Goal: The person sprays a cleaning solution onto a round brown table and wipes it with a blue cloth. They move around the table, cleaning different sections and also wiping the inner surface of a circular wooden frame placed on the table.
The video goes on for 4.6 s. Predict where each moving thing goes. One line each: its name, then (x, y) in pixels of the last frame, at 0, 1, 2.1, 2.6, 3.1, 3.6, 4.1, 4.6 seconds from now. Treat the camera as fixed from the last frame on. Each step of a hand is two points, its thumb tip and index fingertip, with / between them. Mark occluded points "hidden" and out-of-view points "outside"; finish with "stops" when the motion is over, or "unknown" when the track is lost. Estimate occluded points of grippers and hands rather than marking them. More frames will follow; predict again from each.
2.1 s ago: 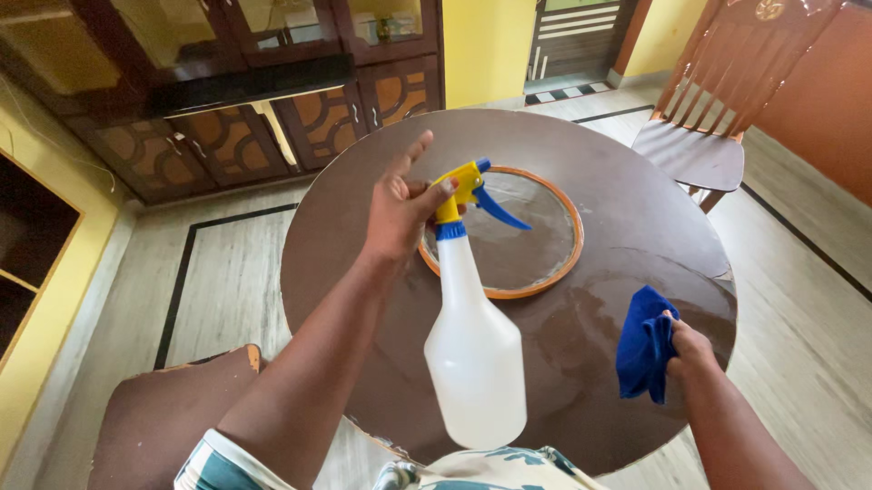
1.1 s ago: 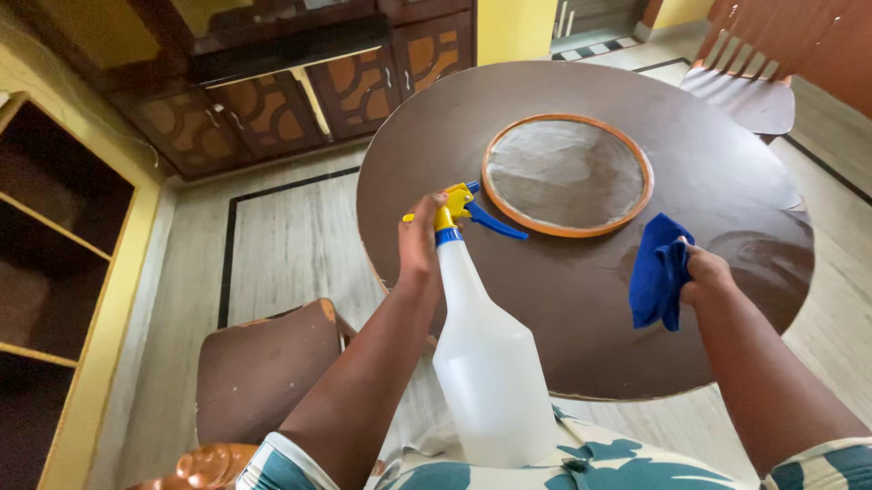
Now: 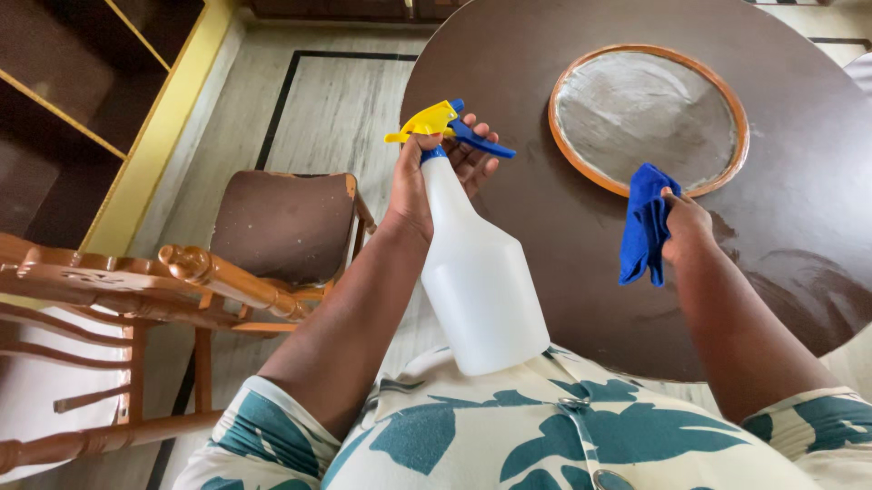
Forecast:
white spray bottle with yellow and blue trigger: (471, 259) (500, 296) (460, 286) (423, 282) (431, 288) (437, 300) (443, 298) (422, 299)
blue cloth: (646, 225) (570, 252) (572, 253) (525, 265) (594, 234) (555, 242) (577, 238) (588, 235)
left hand: (438, 135)/(468, 117) (466, 197)/(473, 177) (420, 187)/(430, 172) (389, 186)/(402, 173) (395, 194)/(409, 181) (396, 206)/(408, 192) (402, 204)/(415, 190) (379, 207)/(392, 193)
right hand: (666, 188)/(660, 187) (569, 283)/(566, 251) (561, 252)/(568, 224) (507, 289)/(502, 254) (578, 248)/(580, 219) (534, 260)/(535, 230) (568, 254)/(564, 227) (570, 242)/(574, 220)

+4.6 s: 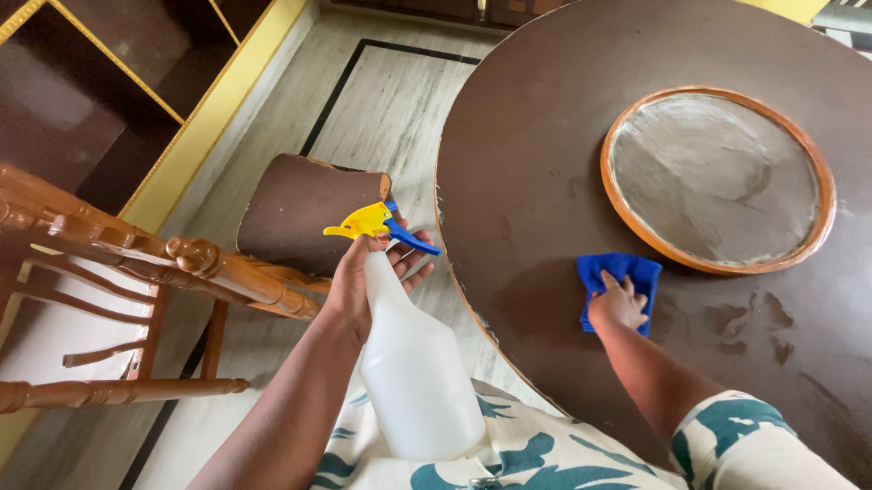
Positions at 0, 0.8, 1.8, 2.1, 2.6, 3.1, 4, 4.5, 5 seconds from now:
white spray bottle with yellow and blue trigger: (410, 346) (349, 301) (305, 304) (323, 281) (365, 251) (390, 252) (393, 254) (391, 233) (377, 219)
blue cloth: (617, 290) (573, 298) (510, 291) (584, 294) (539, 260) (558, 247) (496, 246) (552, 232) (539, 230)
left hand: (381, 241)/(402, 225) (331, 199)/(359, 187) (295, 205)/(325, 193) (307, 177)/(333, 166) (343, 144)/(368, 136) (365, 150)/(386, 143) (368, 156)/(380, 155) (371, 135)/(390, 132) (364, 126)/(383, 126)
right hand: (595, 294)/(604, 271) (561, 312)/(562, 285) (501, 308)/(497, 282) (572, 305)/(577, 279) (527, 278)/(520, 250) (555, 261)/(547, 237) (501, 270)/(477, 248) (550, 248)/(541, 225) (530, 241)/(529, 216)

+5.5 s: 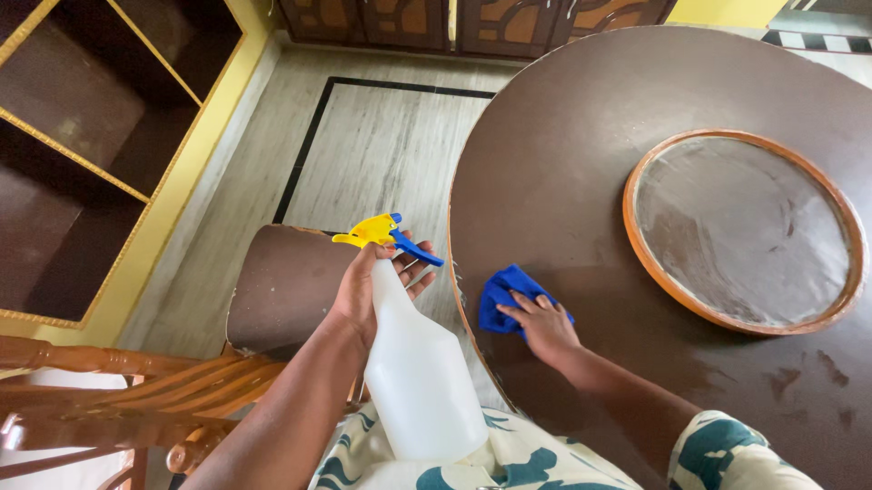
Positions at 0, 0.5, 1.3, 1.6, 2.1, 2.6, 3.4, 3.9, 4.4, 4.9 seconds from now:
white spray bottle with yellow and blue trigger: (414, 351) (409, 346) (418, 341) (413, 339) (427, 321) (421, 298) (399, 259) (371, 245) (379, 247) (411, 255)
blue cloth: (516, 301) (603, 275) (541, 270) (594, 261) (490, 276) (562, 248) (514, 271) (552, 286) (617, 339) (634, 324)
left hand: (392, 249)/(406, 240) (387, 244)/(402, 237) (396, 240)/(411, 232) (391, 239)/(407, 233) (411, 221)/(427, 216) (414, 203)/(429, 200) (399, 165)/(418, 168) (374, 149)/(396, 147) (383, 155)/(402, 152) (411, 161)/(431, 160)
right hand: (527, 325)/(500, 306) (599, 285)/(595, 260) (546, 282)/(531, 260) (590, 272)/(586, 246) (491, 299)/(473, 273) (563, 262)/(551, 239) (513, 296)/(503, 268) (548, 306)/(547, 280) (607, 355)/(616, 325) (622, 334)/(630, 305)

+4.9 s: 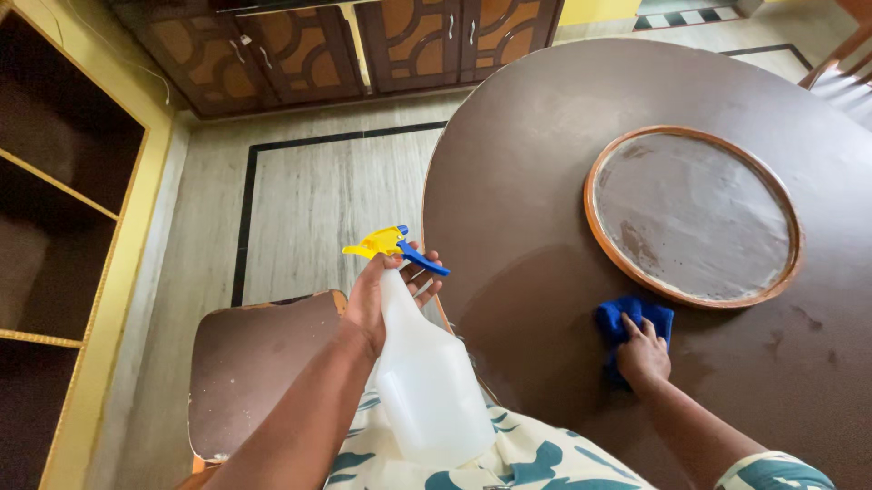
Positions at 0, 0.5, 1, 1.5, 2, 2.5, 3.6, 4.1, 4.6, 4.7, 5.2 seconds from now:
white spray bottle with yellow and blue trigger: (425, 357) (412, 348) (375, 347) (368, 349) (366, 347) (370, 336) (364, 344) (384, 333) (387, 336) (385, 337) (390, 350)
blue cloth: (634, 332) (621, 321) (557, 285) (463, 300) (529, 264) (559, 254) (553, 239) (560, 253) (480, 291) (491, 291) (583, 277)
left hand: (397, 261)/(413, 249) (380, 256)/(396, 242) (331, 258)/(349, 242) (322, 263)/(341, 249) (318, 263)/(338, 250) (325, 254)/(340, 244) (316, 265)/(334, 252) (348, 250)/(363, 240) (351, 249)/(367, 238) (349, 252)/(364, 240) (351, 267)/(367, 252)
right hand: (627, 346)/(624, 314) (614, 334)/(613, 304) (553, 302)/(549, 276) (471, 324)/(453, 302) (526, 279)/(519, 254) (544, 263)/(545, 242) (547, 249)/(542, 229) (552, 264)/(549, 242) (492, 316)/(470, 296) (504, 314)/(482, 295) (582, 296)/(576, 270)

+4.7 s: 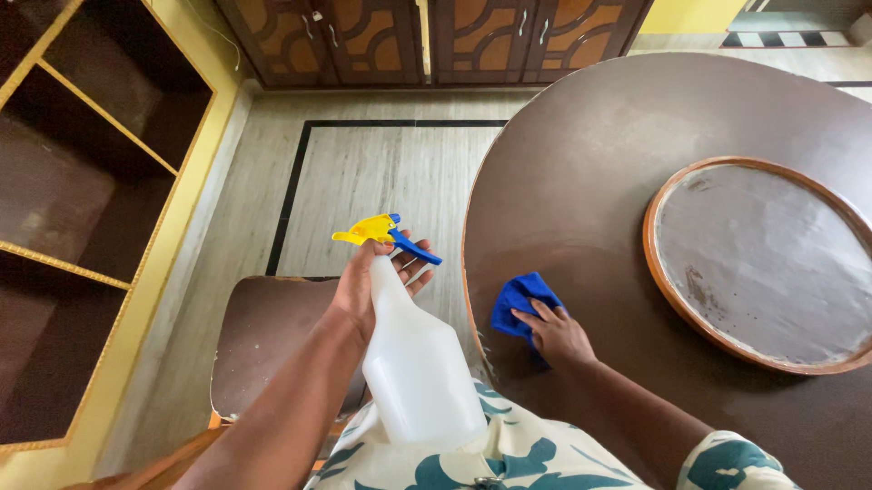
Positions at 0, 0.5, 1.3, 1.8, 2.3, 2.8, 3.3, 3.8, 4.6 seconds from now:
white spray bottle with yellow and blue trigger: (411, 340) (415, 355) (394, 397) (372, 488) outside outside outside outside outside
blue cloth: (526, 306) (629, 309) (531, 349) (586, 413) (606, 448) (608, 479) outside outside outside
left hand: (389, 247)/(406, 236) (389, 263)/(407, 249) (373, 295)/(394, 277) (365, 374)/(391, 349) (415, 416)/(442, 391) (561, 444)/(576, 416) (666, 481)/(671, 449) outside/(715, 465) (729, 488)/(729, 464)
right hand: (536, 333)/(516, 309) (624, 328)/(621, 299) (535, 384)/(519, 350) (588, 444)/(576, 405) (593, 470)/(596, 431) outside/(597, 475) outside outside outside

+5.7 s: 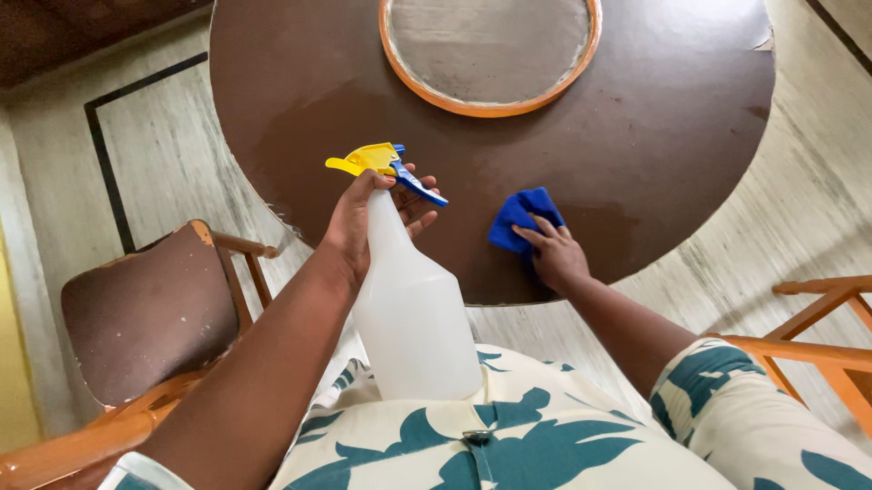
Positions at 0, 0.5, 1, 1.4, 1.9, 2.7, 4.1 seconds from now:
white spray bottle with yellow and blue trigger: (407, 283) (413, 291) (424, 293) (442, 279) (411, 259) (397, 253) (369, 260)
blue cloth: (526, 222) (633, 220) (600, 220) (600, 221) (583, 209) (505, 185) (435, 195)
left hand: (390, 178)/(409, 169) (391, 187)/(409, 175) (410, 188)/(426, 180) (436, 181)/(452, 176) (402, 155)/(419, 152) (380, 154)/(396, 151) (340, 163)/(359, 158)
right hand: (535, 254)/(515, 227) (629, 240)/(623, 211) (596, 246)/(587, 213) (597, 243)/(590, 212) (578, 232)/(572, 200) (513, 216)/(493, 189) (437, 227)/(408, 199)

